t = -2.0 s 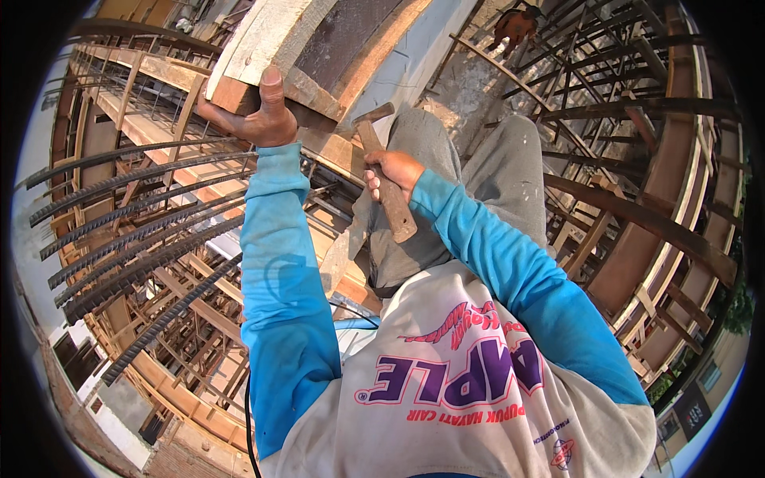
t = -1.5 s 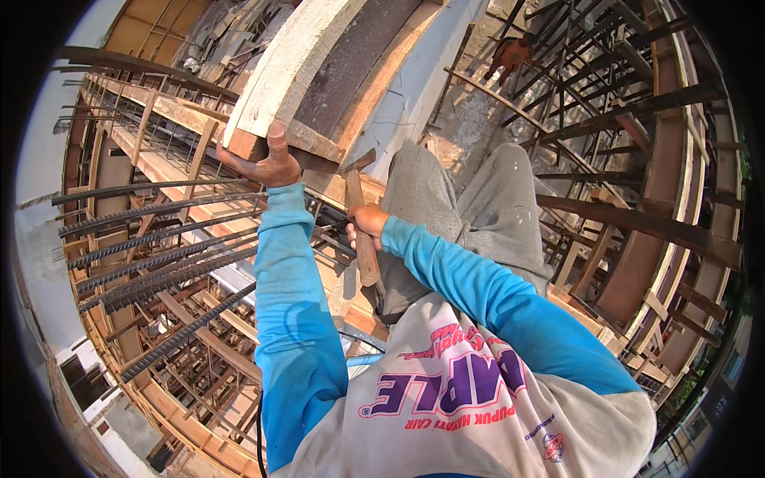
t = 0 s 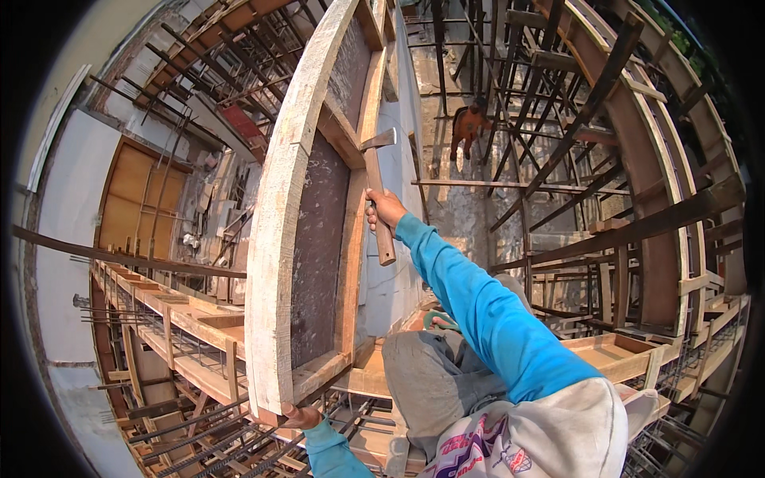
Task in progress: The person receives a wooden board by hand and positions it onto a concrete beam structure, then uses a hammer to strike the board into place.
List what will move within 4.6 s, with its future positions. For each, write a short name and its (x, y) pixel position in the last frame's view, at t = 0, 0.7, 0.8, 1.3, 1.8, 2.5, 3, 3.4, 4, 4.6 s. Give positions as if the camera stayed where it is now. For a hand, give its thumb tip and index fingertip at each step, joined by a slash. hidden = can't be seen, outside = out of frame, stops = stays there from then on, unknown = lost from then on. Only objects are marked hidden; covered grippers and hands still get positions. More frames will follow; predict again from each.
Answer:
hatchet with wooden handle: (375, 185) (350, 48) (351, 47) (333, 4) (324, 43) (309, 290) (314, 292) (324, 264) (352, 88) (356, 5)
wood-framed plywood formwork board: (331, 137) (332, 130) (334, 129) (332, 135) (329, 138) (311, 223) (309, 219) (316, 200) (335, 144) (336, 138)
left hand: (282, 406)/(257, 394) (291, 400)/(253, 401) (291, 399)/(254, 399) (295, 400)/(276, 391) (293, 402)/(270, 393) (296, 392)/(256, 392) (297, 389)/(258, 387) (295, 383)/(259, 384) (301, 381)/(265, 386) (301, 384)/(269, 390)
right hand: (368, 189)/(369, 197) (361, 70)/(368, 66) (361, 76)/(372, 73) (345, 35)/(359, 37) outside (176, 221)/(217, 209) (314, 317)/(325, 307) (381, 291)/(398, 274) (376, 116)/(395, 114) (364, 31)/(379, 36)

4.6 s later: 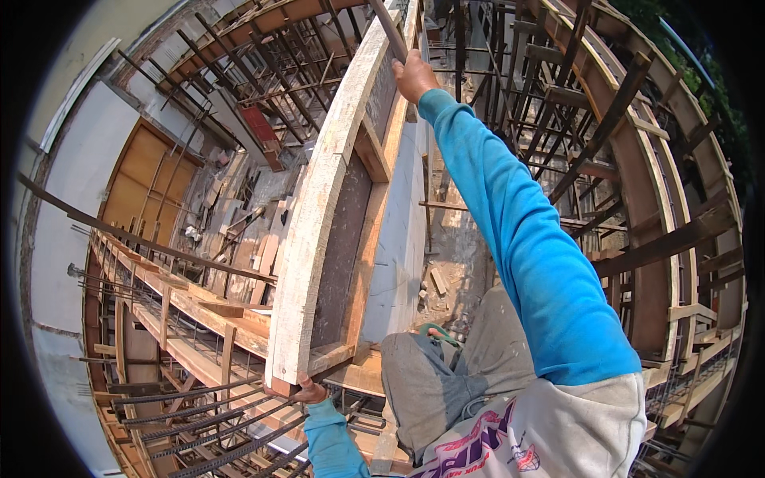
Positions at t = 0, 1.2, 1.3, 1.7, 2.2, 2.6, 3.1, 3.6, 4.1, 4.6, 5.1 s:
hatchet with wooden handle: (392, 33) (374, 6) (314, 36) (316, 152) (340, 290) (273, 220) (371, 11) (386, 66) (383, 103) (460, 96) (473, 202)
wood-framed plywood formwork board: (357, 149) (351, 157) (350, 171) (360, 159) (358, 163) (357, 164) (353, 162) (357, 159) (360, 157) (358, 159) (377, 153)
left hand: (300, 374)/(266, 378) (296, 373)/(261, 380) (295, 371)/(260, 379) (296, 365)/(262, 368) (296, 362)/(264, 363) (298, 362)/(264, 366) (299, 369)/(267, 373) (298, 370)/(270, 375) (296, 367)/(268, 374) (293, 370)/(265, 377) (300, 336)/(253, 316)
right hand: (396, 57)/(408, 63) (342, 30)/(352, 33) (329, 126)/(338, 113) (373, 238)/(381, 231) (396, 313)/(405, 301) (354, 311)/(360, 289) (376, 87)/(387, 78) (395, 102)/(405, 114) (395, 129)/(408, 141) (452, 133)/(451, 139) (464, 214)/(458, 221)

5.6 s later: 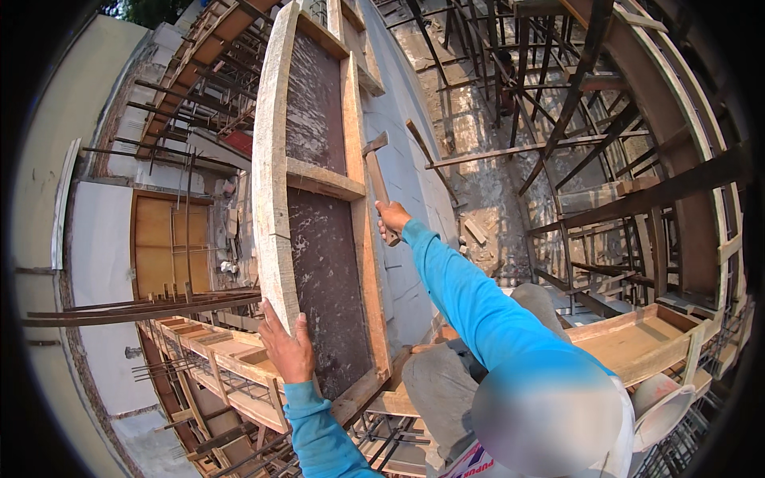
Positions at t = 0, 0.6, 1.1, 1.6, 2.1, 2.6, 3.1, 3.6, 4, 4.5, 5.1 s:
hatchet with wooden handle: (378, 185) (438, 144) (368, 127) (367, 78) (325, 94) (350, 121) (361, 132) (350, 101) (338, 107) (362, 145) (364, 158)
right hand: (375, 201)/(380, 211) (426, 164)/(426, 174) (382, 142)/(393, 140) (362, 106)/(372, 105) (350, 135)/(362, 131) (366, 151)/(377, 153) (375, 153)/(389, 154) (359, 134)/(371, 134) (354, 141)/(369, 147) (375, 169)/(387, 180) (376, 182)/(386, 195)

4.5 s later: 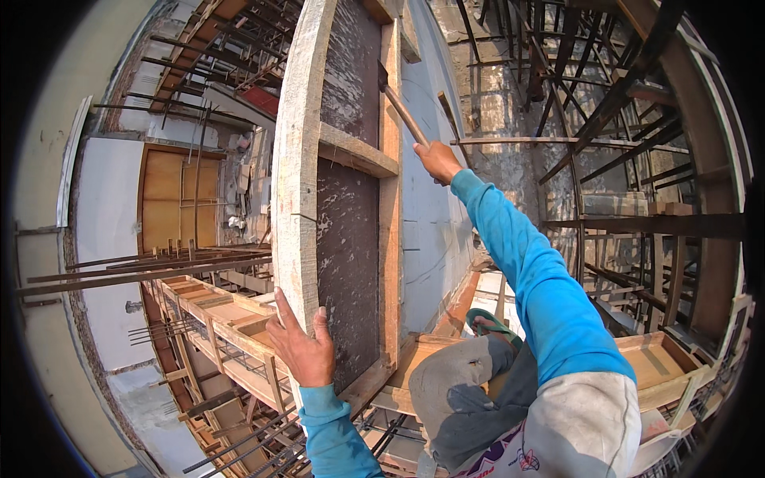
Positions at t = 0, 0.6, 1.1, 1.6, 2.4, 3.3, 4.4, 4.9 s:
hatchet with wooden handle: (404, 116) (403, 131) (487, 211) (422, 287) (432, 301) (436, 314) (455, 252) (421, 93)
wood-framed plywood formwork board: (348, 151) (348, 152) (348, 158) (347, 255) (341, 265) (344, 254) (350, 175) (354, 154)
left hand: (320, 314)/(276, 291) (321, 313)/(278, 290) (316, 309)/(273, 288) (311, 294)/(279, 274) (317, 291)/(281, 287) (325, 287)/(285, 286) (337, 291)/(289, 285) (339, 296)/(286, 285)
right hand: (416, 146)/(427, 159) (414, 160)/(423, 175) (477, 243)/(475, 249) (469, 306)/(477, 298) (482, 308)/(485, 297) (475, 305)/(475, 299) (501, 277)/(509, 266) (433, 123)/(449, 125)

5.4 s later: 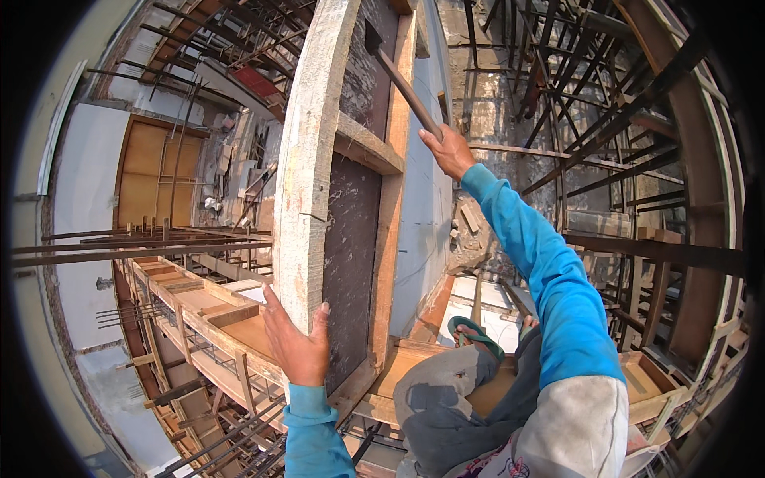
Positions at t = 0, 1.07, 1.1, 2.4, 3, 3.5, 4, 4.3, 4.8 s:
hatchet with wooden handle: (404, 90) (434, 41) (438, 32) (345, 41) (555, 269) (614, 330) (602, 343) (604, 340) (611, 365)
wood-framed plywood formwork board: (357, 143) (357, 144) (358, 144) (357, 150) (368, 147) (370, 149) (361, 147) (362, 148) (375, 154)
left hand: (325, 308)/(265, 287) (323, 310)/(268, 288) (324, 311)/(268, 289) (325, 295)/(269, 277) (327, 285)/(273, 267) (312, 280)/(261, 264) (297, 279)/(252, 258) (298, 279)/(252, 260) (318, 276)/(266, 258)
right hand: (422, 133)/(435, 140) (432, 79)/(435, 90) (433, 64)/(432, 73) (377, 83)/(404, 111) (550, 326)/(544, 338) (591, 367)/(586, 375) (584, 370)/(578, 376) (585, 369)/(579, 377) (596, 384)/(591, 392)

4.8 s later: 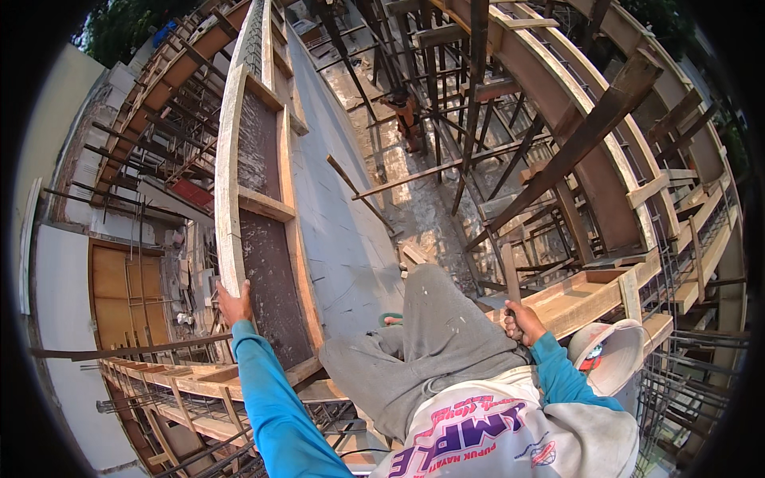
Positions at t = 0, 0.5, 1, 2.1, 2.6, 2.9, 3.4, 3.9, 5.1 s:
hatchet with wooden handle: (512, 281) (533, 299) (569, 283) (573, 311) (626, 350) (608, 373) (594, 365) (594, 364) hidden
wood-framed plywood formwork board: (261, 203) (259, 208) (263, 208) (248, 222) (253, 216) (254, 214) (255, 209) stops
right hand: (507, 302)/(508, 312) (528, 324)/(528, 334) (549, 325)/(548, 334) (558, 318)/(563, 320) (616, 351)/(619, 352) (602, 395)/(606, 390) (591, 388)/(599, 377) (593, 385)/(605, 373) (650, 470)/(630, 475)

